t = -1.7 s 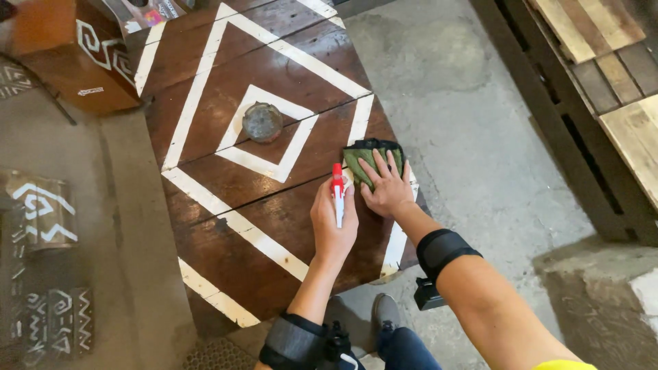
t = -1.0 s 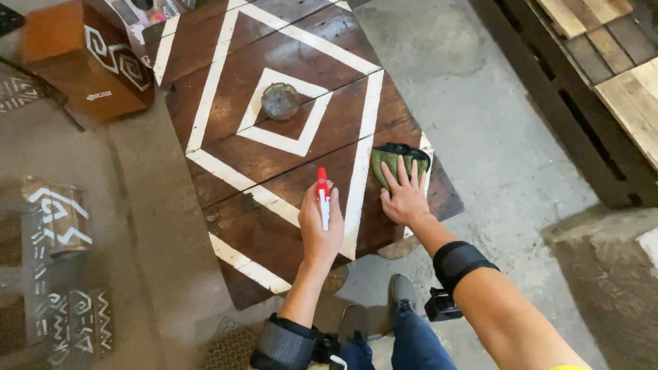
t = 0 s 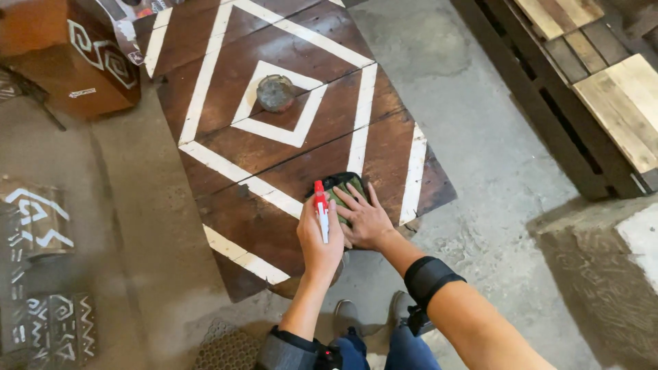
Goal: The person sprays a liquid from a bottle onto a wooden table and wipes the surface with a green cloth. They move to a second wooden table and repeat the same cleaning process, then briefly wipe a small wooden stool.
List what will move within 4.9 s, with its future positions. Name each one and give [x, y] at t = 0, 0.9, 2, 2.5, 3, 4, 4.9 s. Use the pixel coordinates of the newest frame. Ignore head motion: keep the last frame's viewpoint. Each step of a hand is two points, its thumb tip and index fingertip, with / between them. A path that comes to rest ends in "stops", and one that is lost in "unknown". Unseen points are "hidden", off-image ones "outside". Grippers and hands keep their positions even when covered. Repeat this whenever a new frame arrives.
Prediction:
white spray bottle with red nozzle: [322, 212] [362, 200] [313, 269] [366, 253] [385, 261] [394, 299] outside
green cloth with black edge: [340, 193] [414, 170] [331, 234] [383, 210] [431, 192] [482, 292] outside
left hand: [330, 204]/[325, 194] [371, 192]/[365, 184] [323, 262]/[317, 250] [376, 246]/[372, 236] [398, 251]/[393, 242] [411, 303]/[413, 288] outside
right hand: [338, 225]/[331, 201] [397, 194]/[402, 167] [333, 270]/[318, 249] [387, 235]/[376, 214] [433, 213]/[431, 193] [483, 305]/[487, 281] outside

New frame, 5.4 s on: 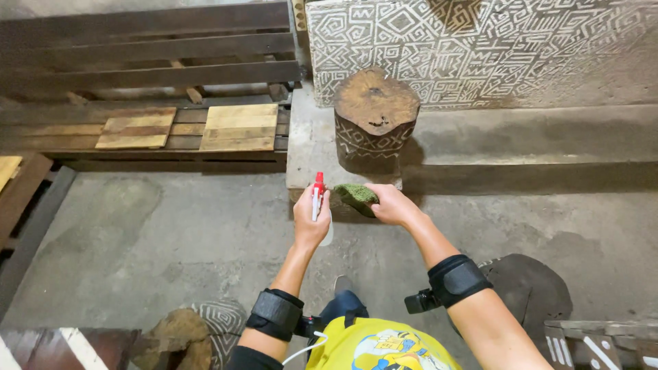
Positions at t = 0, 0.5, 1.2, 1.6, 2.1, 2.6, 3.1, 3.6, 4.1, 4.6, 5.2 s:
white spray bottle with red nozzle: [318, 199] [314, 167] [328, 134] [344, 125] [341, 114] [336, 104] [332, 107] [331, 102] [327, 109] [308, 135] [308, 132]
green cloth with black edge: [358, 198] [352, 174] [371, 139] [376, 132] [362, 114] [358, 119] [357, 109] [354, 112] [345, 120] [329, 124] [325, 152]
left hand: [327, 192]/[323, 186] [323, 162]/[319, 156] [336, 130]/[332, 126] [352, 119]/[347, 117] [348, 108]/[342, 106] [341, 99]/[336, 96] [336, 102]/[331, 100] [335, 97]/[330, 96] [331, 103]/[328, 102] [311, 127]/[304, 126] [311, 125]/[304, 123]
right hand: [372, 204]/[363, 186] [361, 177]/[360, 163] [374, 134]/[371, 125] [375, 125]/[375, 118] [363, 100]/[359, 100] [354, 130]/[361, 113] [345, 124]/[351, 104] [345, 128]/[346, 108] [341, 137]/[335, 118] [327, 143]/[317, 127] [335, 170]/[318, 160]

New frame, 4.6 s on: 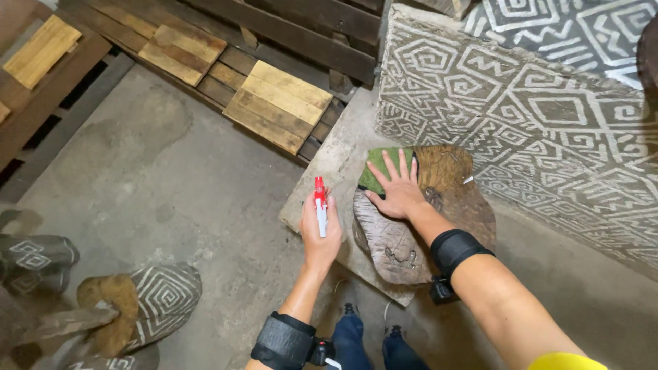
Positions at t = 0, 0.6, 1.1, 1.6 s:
white spray bottle with red nozzle: [321, 208] [319, 209] [342, 200] [367, 189]
green cloth with black edge: [386, 170] [354, 207] [377, 175] [428, 159]
left hand: [331, 199]/[325, 189] [329, 201]/[323, 192] [353, 192]/[349, 184] [378, 184]/[371, 173]
right hand: [366, 195]/[369, 162] [351, 240]/[340, 213] [369, 198]/[366, 169] [411, 176]/[420, 149]

